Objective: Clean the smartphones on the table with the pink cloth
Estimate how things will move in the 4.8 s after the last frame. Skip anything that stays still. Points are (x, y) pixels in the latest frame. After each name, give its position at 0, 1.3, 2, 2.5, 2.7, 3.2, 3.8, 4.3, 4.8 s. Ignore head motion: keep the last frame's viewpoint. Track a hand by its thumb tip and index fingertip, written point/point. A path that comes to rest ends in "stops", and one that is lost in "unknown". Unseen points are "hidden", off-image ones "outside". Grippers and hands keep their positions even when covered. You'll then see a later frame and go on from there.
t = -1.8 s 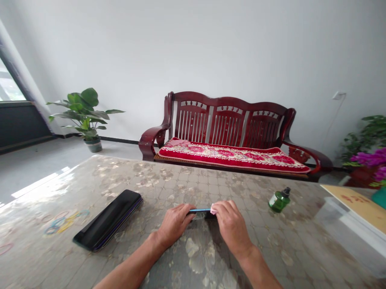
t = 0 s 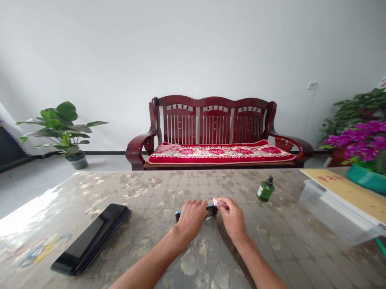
blue-edged smartphone: (199, 213) (192, 208) (189, 210) (189, 209) (186, 212) (191, 205) (189, 209) stops
small pink cloth: (218, 203) (202, 199) (189, 200) (193, 199) (179, 203) (202, 195) (205, 195) (199, 202) (198, 204)
left hand: (208, 210)/(206, 212) (187, 210)/(188, 209) (186, 209)/(186, 209) (186, 209)/(187, 209) (186, 209)/(185, 211) (185, 208)/(185, 208) (187, 206)/(188, 207) (192, 208)/(194, 208) (193, 208)/(195, 208)
right hand: (219, 204)/(216, 203) (208, 203)/(201, 200) (195, 203)/(186, 201) (199, 202)/(190, 200) (185, 207)/(176, 202) (200, 197)/(201, 196) (205, 196)/(202, 196) (202, 200)/(197, 206) (200, 202)/(196, 209)

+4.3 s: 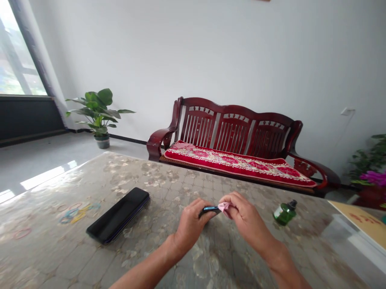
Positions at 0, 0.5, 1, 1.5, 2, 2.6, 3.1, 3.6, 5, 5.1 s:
small pink cloth: (224, 207) (224, 209) (224, 212) (223, 214) (225, 213) (222, 215) (225, 214) (229, 212) (222, 215) (224, 216)
left hand: (213, 211)/(215, 211) (214, 211)/(215, 212) (216, 212)/(216, 213) (218, 215)/(216, 214) (219, 217)/(216, 215) (219, 216)/(216, 215) (218, 215)/(216, 214) (216, 216)/(214, 216) (218, 217)/(216, 217) (219, 219)/(216, 217)
right hand: (227, 205)/(222, 210) (226, 207)/(222, 213) (227, 209)/(223, 215) (226, 209)/(222, 217) (227, 209)/(222, 217) (225, 212)/(220, 218) (226, 210)/(222, 218) (232, 210)/(226, 214) (226, 212)/(221, 219) (227, 213)/(222, 219)

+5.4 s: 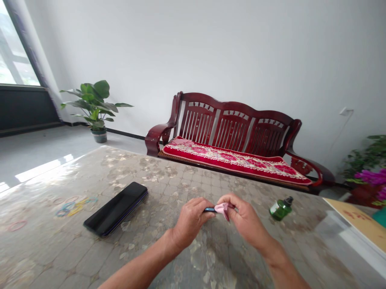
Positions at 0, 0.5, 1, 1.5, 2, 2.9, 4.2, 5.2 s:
blue-edged smartphone: (210, 210) (211, 206) (209, 206) (209, 207) (209, 205) (207, 206) (204, 201) (200, 213)
small pink cloth: (223, 209) (226, 205) (220, 206) (220, 206) (219, 202) (215, 200) (213, 203) (209, 207)
left hand: (216, 213)/(214, 211) (212, 206)/(213, 208) (213, 207)/(213, 207) (214, 207)/(214, 208) (212, 204)/(213, 206) (210, 203)/(212, 204) (202, 194)/(203, 194) (192, 210)/(193, 212)
right hand: (222, 206)/(219, 210) (225, 199)/(222, 202) (225, 203)/(220, 210) (225, 203)/(219, 210) (224, 202)/(215, 201) (219, 206)/(213, 197) (210, 205)/(209, 200) (214, 210)/(207, 205)

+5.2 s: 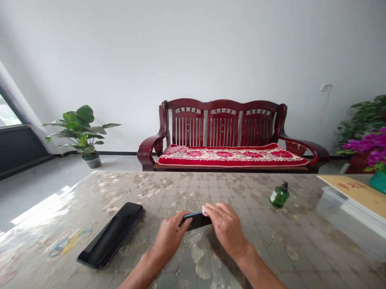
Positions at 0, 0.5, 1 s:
small pink cloth: (205, 211) (201, 215) (201, 218)
right hand: (210, 214)/(203, 210) (205, 219)/(198, 214) (206, 222)/(199, 217)

